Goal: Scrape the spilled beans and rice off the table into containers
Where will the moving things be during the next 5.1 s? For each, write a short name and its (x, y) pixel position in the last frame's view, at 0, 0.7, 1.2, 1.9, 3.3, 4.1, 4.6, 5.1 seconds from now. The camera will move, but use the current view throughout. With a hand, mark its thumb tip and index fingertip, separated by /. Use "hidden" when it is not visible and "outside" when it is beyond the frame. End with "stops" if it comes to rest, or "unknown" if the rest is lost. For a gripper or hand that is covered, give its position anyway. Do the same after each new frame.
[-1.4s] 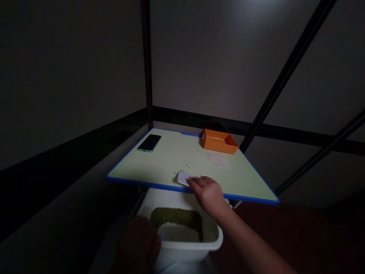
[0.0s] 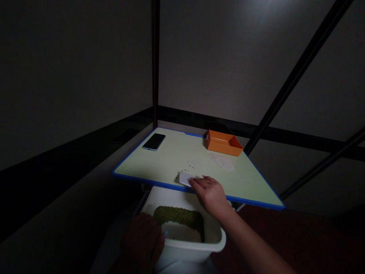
white plastic scraper: (186, 179) (191, 169) (185, 168) (185, 176) (192, 178) (202, 168) (201, 169) (204, 173)
right hand: (196, 187)/(188, 182) (195, 160)/(195, 159) (186, 158)/(185, 156) (185, 166)/(182, 165) (192, 167)/(189, 165) (206, 158)/(207, 158) (205, 159)/(204, 159) (207, 162)/(206, 163)

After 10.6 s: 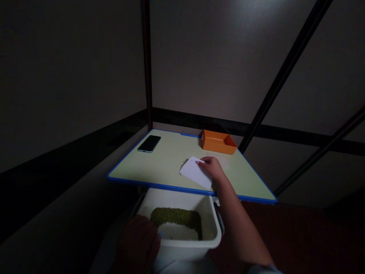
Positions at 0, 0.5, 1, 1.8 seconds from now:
white plastic scraper: (196, 172) (194, 173) (190, 179) (177, 170)
right hand: (198, 162)/(199, 164) (195, 164)/(195, 166) (189, 170)/(188, 170) (176, 161)/(176, 161)

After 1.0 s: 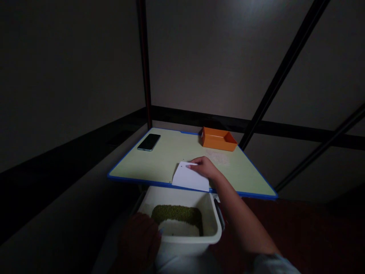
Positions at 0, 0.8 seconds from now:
white plastic scraper: (190, 177) (177, 168)
right hand: (188, 167)/(188, 168) (176, 159)/(176, 159)

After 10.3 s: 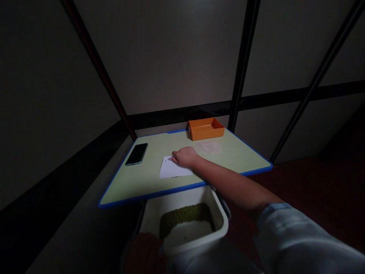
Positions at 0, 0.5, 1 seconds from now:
white plastic scraper: (174, 167) (177, 174) (179, 176)
left hand: (168, 252)/(164, 232) (161, 249)/(165, 246) (160, 248)/(165, 246)
right hand: (170, 158)/(176, 157) (172, 165)/(178, 163) (173, 167)/(179, 166)

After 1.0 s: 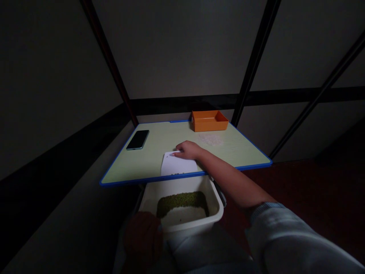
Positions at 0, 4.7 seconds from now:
white plastic scraper: (178, 164) (273, 182)
white plastic tub: (181, 207) (168, 112)
left hand: (156, 226)/(161, 225) (169, 116)/(153, 117)
right hand: (173, 155)/(179, 155) (270, 158)/(260, 165)

